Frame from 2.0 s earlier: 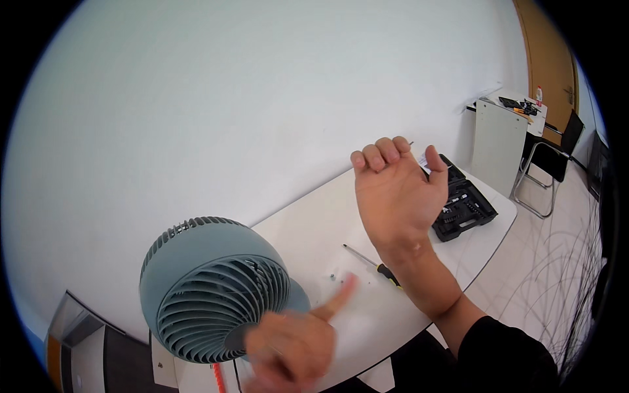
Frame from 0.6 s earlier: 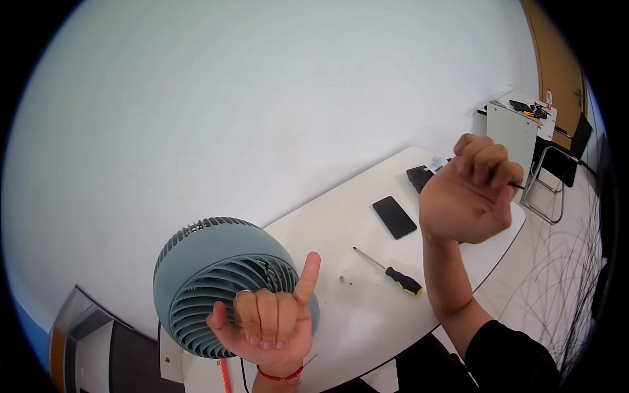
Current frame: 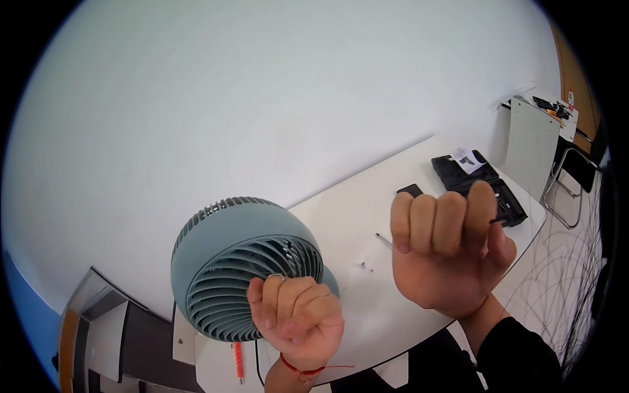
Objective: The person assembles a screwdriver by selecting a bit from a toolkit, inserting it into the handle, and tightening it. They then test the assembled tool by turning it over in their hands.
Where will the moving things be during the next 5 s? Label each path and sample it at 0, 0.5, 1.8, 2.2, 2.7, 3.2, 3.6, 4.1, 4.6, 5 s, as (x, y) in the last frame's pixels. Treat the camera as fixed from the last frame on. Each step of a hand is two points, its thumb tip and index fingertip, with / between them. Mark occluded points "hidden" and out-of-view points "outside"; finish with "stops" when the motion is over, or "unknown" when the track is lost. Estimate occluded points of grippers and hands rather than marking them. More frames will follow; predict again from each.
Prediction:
thin black hex key: (496, 221) hidden hidden hidden hidden hidden hidden (501, 149) (489, 157) (503, 174)
left hand: (251, 275)/(264, 323) (289, 294)/(321, 331) outside outside outside outside outside outside outside outside
right hand: (515, 231)/(471, 242) (472, 185)/(449, 203) (510, 157)/(505, 174) (514, 148)/(498, 173) (506, 147)/(493, 171) (508, 147)/(494, 175) (499, 151)/(493, 171) (496, 156)/(492, 182) (493, 162)/(479, 199) (497, 181)/(486, 207)

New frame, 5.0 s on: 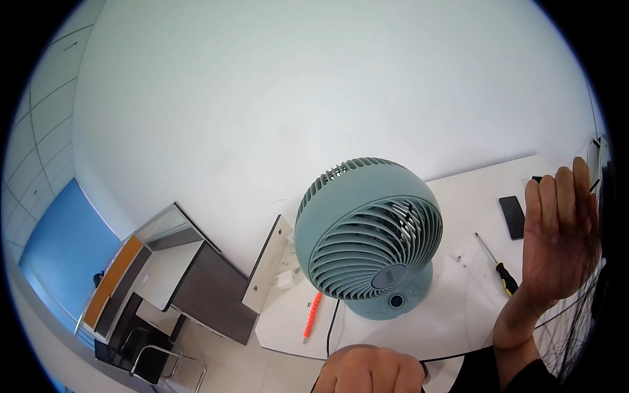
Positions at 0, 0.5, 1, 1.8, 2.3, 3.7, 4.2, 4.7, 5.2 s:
thin black hex key: (594, 186) (582, 182) (467, 297) (463, 292) (464, 286) (475, 302) (467, 292) (461, 300) (465, 308)
left hand: outside outside (364, 282)/(331, 277) (406, 273)/(352, 285) (414, 278)/(358, 294) (432, 283)/(374, 273) (419, 296)/(363, 286) (424, 291)/(367, 285) (433, 295)/(378, 275)
right hand: (590, 190)/(582, 208) (582, 194)/(569, 213) (421, 276)/(432, 267) (423, 270)/(428, 262) (434, 265)/(436, 259) (446, 274)/(447, 276) (442, 286)/(444, 281) (447, 293)/(448, 286) (448, 304)/(451, 287)

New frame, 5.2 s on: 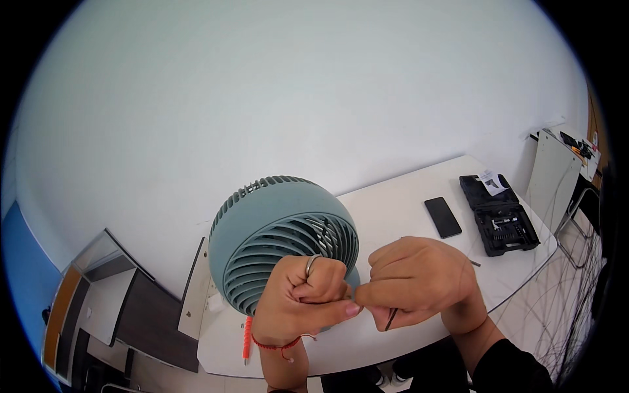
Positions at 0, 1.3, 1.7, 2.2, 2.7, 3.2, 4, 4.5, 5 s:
thin black hex key: (391, 318) (427, 288) (408, 293) (393, 295) (386, 287) (390, 286) hidden hidden (369, 284)
left hand: (353, 310)/(292, 296) (341, 313)/(304, 346) (318, 312)/(304, 350) (329, 319)/(323, 329) (341, 302)/(336, 312) (347, 308)/(343, 311) (342, 313)/(336, 312) (342, 301)/(338, 315) (358, 345)/(331, 340)
right hand: (371, 316)/(371, 301) (378, 304)/(382, 294) (354, 319)/(351, 298) (333, 316)/(339, 296) (339, 282)/(345, 269) (345, 282)/(350, 265) (335, 291)/(344, 271) (337, 284)/(343, 267) (345, 298)/(325, 301)

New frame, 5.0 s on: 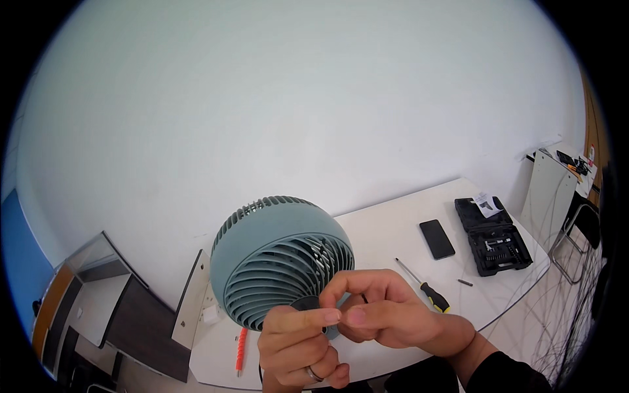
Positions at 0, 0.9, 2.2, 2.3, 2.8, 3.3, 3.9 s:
thin black hex key: (365, 299) (345, 330) (357, 315) (358, 315) (360, 314) (356, 316) (355, 316)
left hand: (352, 354)/(326, 351) outside/(327, 363) outside/(316, 374) outside/(317, 375) outside/(336, 372) outside/(321, 371) outside/(323, 370)
right hand: (342, 311)/(323, 314) (340, 340)/(344, 366) (351, 345)/(345, 354) (352, 345)/(343, 352) (352, 345)/(348, 351) (350, 337)/(360, 351) (348, 332)/(354, 353)

